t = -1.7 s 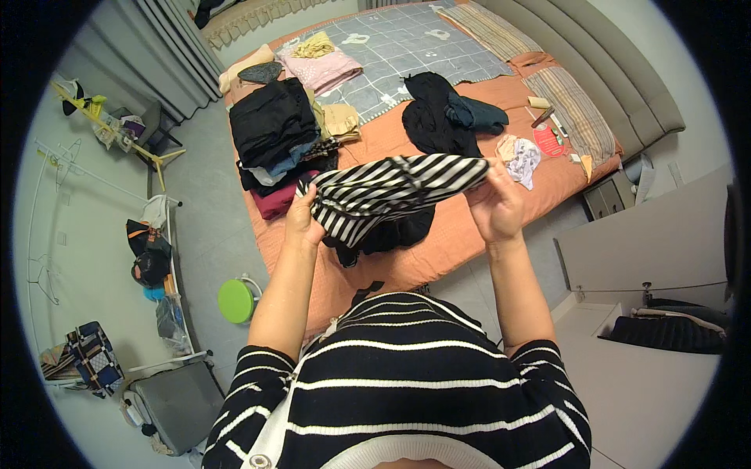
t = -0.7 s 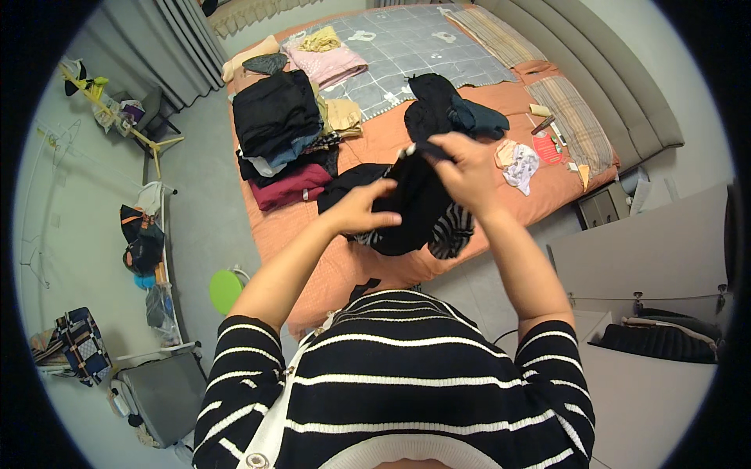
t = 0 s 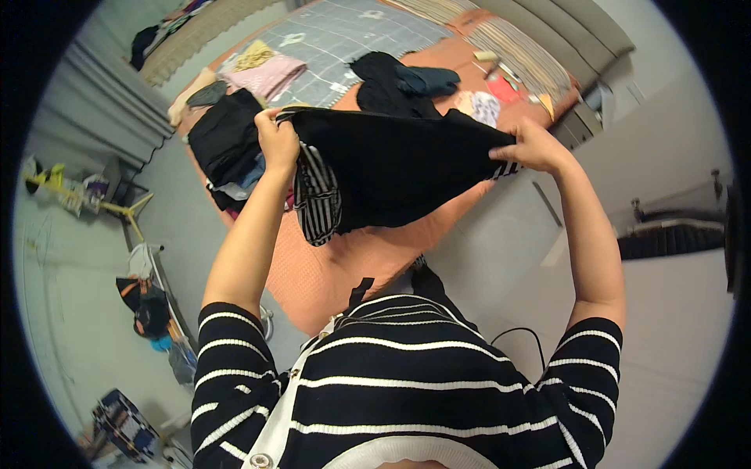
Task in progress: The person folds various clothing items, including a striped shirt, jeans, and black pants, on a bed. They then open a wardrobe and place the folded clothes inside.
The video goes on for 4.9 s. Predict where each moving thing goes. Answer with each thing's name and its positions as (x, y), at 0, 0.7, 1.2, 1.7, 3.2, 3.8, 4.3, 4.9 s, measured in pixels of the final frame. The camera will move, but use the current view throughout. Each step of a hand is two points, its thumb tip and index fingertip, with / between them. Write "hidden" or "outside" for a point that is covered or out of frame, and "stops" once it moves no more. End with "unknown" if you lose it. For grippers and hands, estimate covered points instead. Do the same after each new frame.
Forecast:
black garment with striped sleeves: (393, 164) (613, 193) (626, 239) (616, 251) (606, 155) (364, 217) stops
left hand: (285, 117)/(281, 111) (582, 68)/(585, 50) (623, 146)/(626, 138) (612, 151)/(610, 148) unknown
right hand: (495, 154)/(497, 146) (724, 201)/(721, 201) (714, 258)/(710, 265) (671, 281)/(669, 292) unknown

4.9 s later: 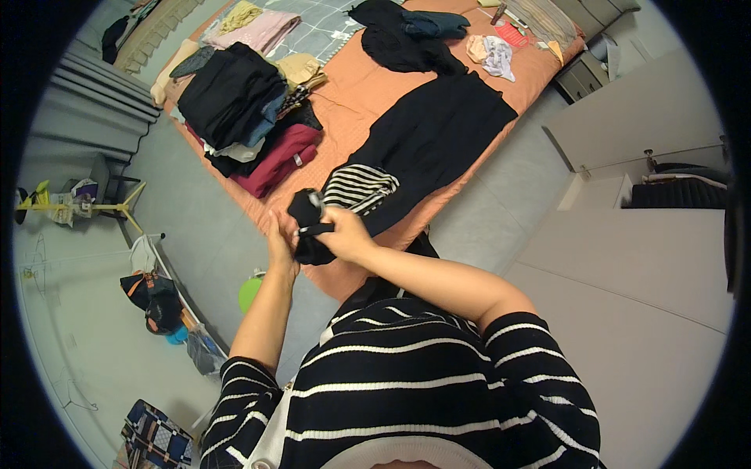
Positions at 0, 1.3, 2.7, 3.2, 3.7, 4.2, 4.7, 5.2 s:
black garment with striped sleeves: (405, 158) (405, 166) (431, 141) (403, 130) (224, 71) (229, 94) (226, 101) (226, 101)
left hand: (278, 215)/(292, 206) (354, 195)/(345, 212) (425, 143)/(413, 153) (399, 126)/(386, 124) (190, 75)/(172, 89) (235, 111)/(213, 105) (302, 94)/(274, 90) (422, 108)/(398, 98)
right hand: (312, 232)/(325, 230) (427, 161)/(429, 142) (450, 133)/(471, 122) (419, 124)/(418, 128) (238, 38)/(239, 38) (263, 95)/(266, 71) (341, 84)/(341, 79) (440, 30)/(444, 41)

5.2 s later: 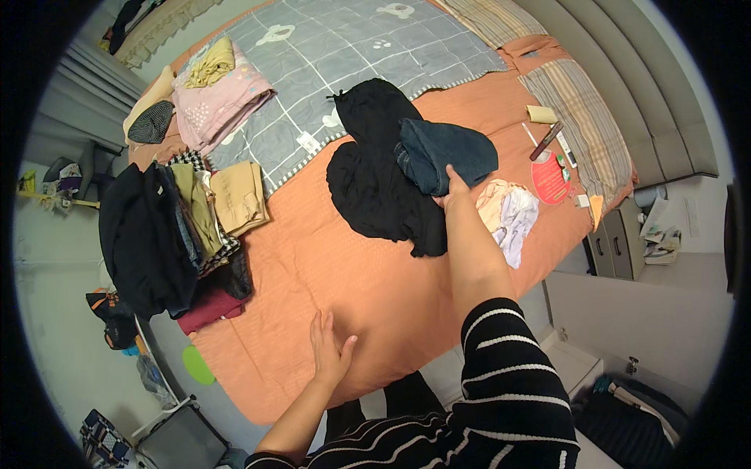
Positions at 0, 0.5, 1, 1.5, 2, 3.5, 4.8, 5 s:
blue jeans: (446, 155) (377, 225) (341, 306) (305, 364) (291, 385) (322, 361) (346, 382) (335, 380)
left hand: (351, 337)/(327, 314) (307, 310)/(318, 288) (297, 363)/(304, 362) (268, 393)/(278, 386) (245, 415)/(250, 403) (274, 368)/(256, 342) (270, 430)/(271, 424) (259, 423)/(261, 417)
right hand: (449, 167)/(451, 178) (395, 299)/(401, 269) (374, 304)/(390, 298) (306, 429)/(297, 411) (316, 378)/(312, 377) (444, 338)/(441, 324) (495, 405)/(508, 385) (492, 404)/(501, 391)

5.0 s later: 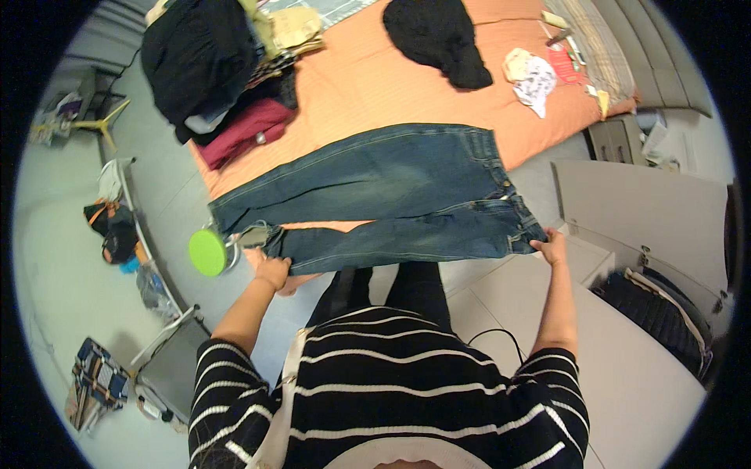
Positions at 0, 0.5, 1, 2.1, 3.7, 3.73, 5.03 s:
blue jeans: (381, 202) (378, 211) (405, 207) (380, 176) (356, 150) stops
left hand: (283, 276)/(285, 270) (259, 304)/(262, 298) (239, 302)/(231, 294) (301, 211)/(309, 218) (301, 217)/(298, 205) (303, 219)/(300, 207) (314, 221)/(310, 215)
right hand: (535, 241)/(541, 230) (557, 209)/(555, 212) (538, 226)/(545, 227) (491, 160)/(493, 155) (298, 163)/(295, 148) (301, 159)/(296, 145) (359, 153)/(349, 152)

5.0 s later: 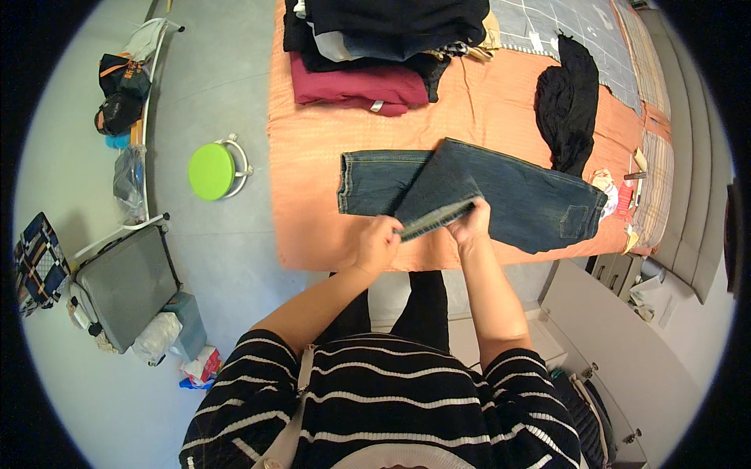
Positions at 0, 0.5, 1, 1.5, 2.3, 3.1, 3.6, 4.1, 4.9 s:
blue jeans: (479, 193) (478, 196) (519, 207) (474, 198) (450, 197) (436, 202) (468, 206) (458, 201) (437, 206)
left hand: (396, 234)/(397, 227) (421, 257)/(424, 249) (372, 175)/(359, 167) (328, 184)/(327, 181) (274, 204)/(270, 188) (243, 208)/(242, 202) (445, 244)/(430, 211) (355, 208)/(345, 205) (348, 207)/(327, 186)
right hand: (470, 192)/(456, 181) (441, 218)/(452, 208) (677, 279)/(672, 263) (395, 199)/(421, 175) (485, 236)/(462, 232) (474, 250)/(481, 254) (475, 231)/(477, 228) (428, 221)/(436, 216) (523, 219)/(518, 218)

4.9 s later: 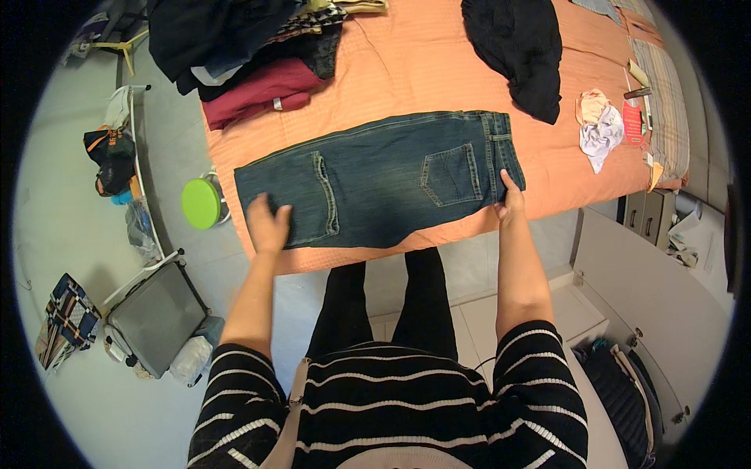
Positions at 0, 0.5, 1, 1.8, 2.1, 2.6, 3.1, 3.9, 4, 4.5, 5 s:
blue jeans: (381, 182) (374, 183) (353, 187) (367, 186) (366, 188) (360, 188) (218, 234) (266, 212) (272, 213) (273, 218) (314, 229)
left hand: (287, 208)/(262, 193) (287, 216)/(286, 188) (219, 233)/(210, 201) (251, 211)/(247, 201) (248, 219)/(243, 213) (345, 220)/(340, 201) (164, 233)/(188, 211) (242, 223)/(233, 212) (246, 224)/(236, 216) (245, 243)/(260, 239) (273, 251)/(288, 243)
right hand: (502, 172)/(499, 173) (495, 177)/(488, 181) (499, 174)/(490, 175) (499, 176)/(496, 173) (505, 175)/(502, 172) (450, 182)/(448, 161) (185, 287)/(182, 266) (302, 220)/(310, 209) (305, 227)/(318, 213) (300, 227)/(310, 227) (354, 241)/(351, 236)

